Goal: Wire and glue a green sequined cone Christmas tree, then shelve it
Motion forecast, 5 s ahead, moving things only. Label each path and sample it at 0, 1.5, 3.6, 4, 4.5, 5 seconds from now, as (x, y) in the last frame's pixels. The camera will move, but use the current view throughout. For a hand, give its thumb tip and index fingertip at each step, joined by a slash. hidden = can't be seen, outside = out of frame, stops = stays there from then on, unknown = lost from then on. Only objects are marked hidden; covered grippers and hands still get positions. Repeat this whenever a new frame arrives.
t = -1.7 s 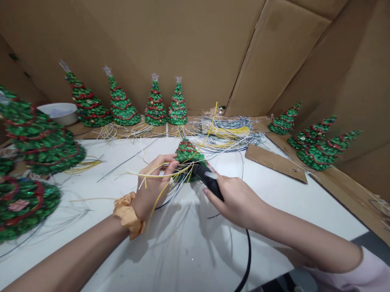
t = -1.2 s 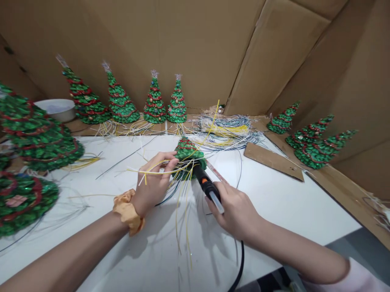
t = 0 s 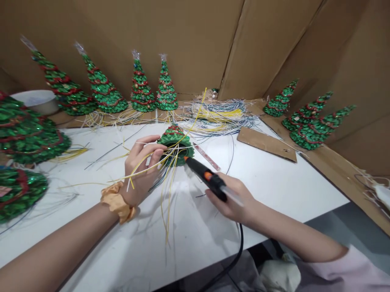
green cone Christmas tree with wires: (175, 143) (175, 140) (172, 147) (174, 150) (170, 150) (167, 150)
black and orange hot glue gun: (208, 177) (178, 163) (269, 137) (268, 140) (267, 141) (263, 143)
left hand: (160, 149)/(166, 150) (158, 148)/(165, 151) (137, 278)/(167, 249) (185, 175)/(183, 156) (181, 171)/(177, 160) (184, 170)/(176, 161)
right hand: (209, 192)/(207, 186) (185, 174)/(191, 171) (267, 139)/(258, 141) (259, 144)/(258, 143) (258, 148)/(258, 146) (256, 150)/(255, 148)

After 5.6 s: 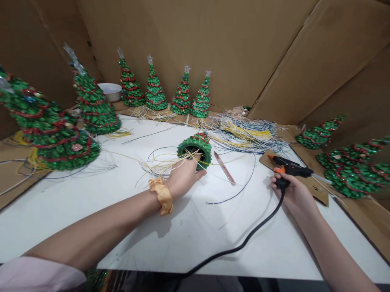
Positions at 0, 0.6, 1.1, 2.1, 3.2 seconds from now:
green cone Christmas tree with wires: (196, 149) (202, 152) (204, 152) (198, 149) (203, 151)

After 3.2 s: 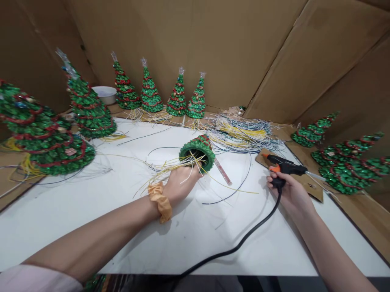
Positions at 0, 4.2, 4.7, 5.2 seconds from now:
green cone Christmas tree with wires: (198, 152) (190, 147) stops
black and orange hot glue gun: (285, 168) (316, 177) (305, 182) (314, 184)
right hand: (275, 173)/(273, 171) (312, 178)/(302, 182) (304, 187)/(305, 207) (219, 142)/(222, 156)

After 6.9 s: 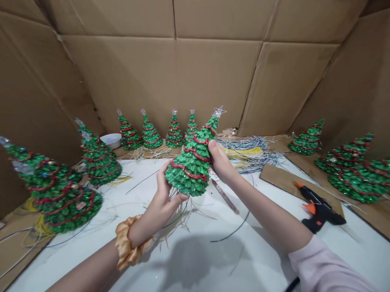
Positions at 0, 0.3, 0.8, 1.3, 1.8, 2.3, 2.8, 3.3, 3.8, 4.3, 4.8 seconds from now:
green cone Christmas tree with wires: (194, 161) (188, 162) (188, 165) (198, 169) (198, 171) (208, 166) (207, 162) (207, 162) (202, 174) stops
left hand: (185, 191)/(170, 161) (159, 174)/(180, 164) (169, 174)/(195, 187) (176, 185)/(184, 190) (180, 186)/(178, 200) (171, 197)/(182, 185) (163, 193)/(167, 189) (166, 193)/(159, 183) (193, 189)/(195, 175) (193, 186)/(195, 179) (193, 185)/(194, 181)
right hand: (210, 140)/(196, 138) (210, 144)/(195, 144) (204, 145)/(201, 141) (199, 151)/(209, 143) (208, 145)/(207, 147) (217, 135)/(222, 142) (219, 132)/(219, 136) (218, 135)/(214, 135) (208, 143)/(204, 146) (208, 144)/(206, 148) (207, 148)/(206, 149)

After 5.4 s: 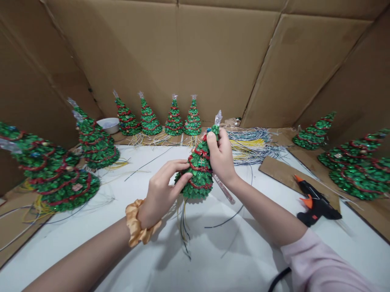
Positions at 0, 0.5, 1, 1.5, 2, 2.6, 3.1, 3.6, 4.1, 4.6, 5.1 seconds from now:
left hand: (190, 175)/(191, 169) (189, 175)/(189, 174) (178, 169)/(186, 161) (194, 190)/(191, 171) (198, 197)/(192, 171) (197, 196)/(192, 170) (197, 198)/(193, 171) (197, 198)/(191, 172) (199, 196)/(193, 174) (198, 194)/(191, 175) (200, 196)/(177, 159)
right hand: (210, 132)/(209, 138) (209, 134)/(207, 141) (217, 128)/(213, 134) (223, 128)/(217, 134) (225, 130)/(218, 135) (225, 132)/(218, 137) (226, 132)/(218, 136) (229, 133)/(221, 135) (227, 134)/(218, 136) (220, 136)/(215, 140) (232, 128)/(224, 132)

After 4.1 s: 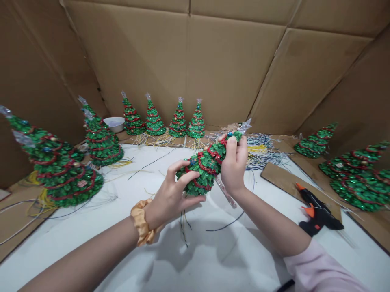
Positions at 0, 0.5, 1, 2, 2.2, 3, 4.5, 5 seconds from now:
green cone Christmas tree with wires: (206, 166) (205, 168) (207, 163) (202, 165) (198, 166) (196, 165) (194, 171) (192, 172)
left hand: (202, 197)/(199, 175) (202, 196)/(197, 177) (204, 197)/(184, 160) (169, 169)/(191, 162) (181, 168)/(199, 165) (187, 177)/(207, 186) unknown
right hand: (234, 138)/(225, 139) (228, 139)/(222, 143) (239, 132)/(230, 136) (227, 123)/(231, 133) (226, 123)/(229, 133) (228, 123)/(222, 134) (226, 127)/(225, 140) (224, 127)/(223, 139)

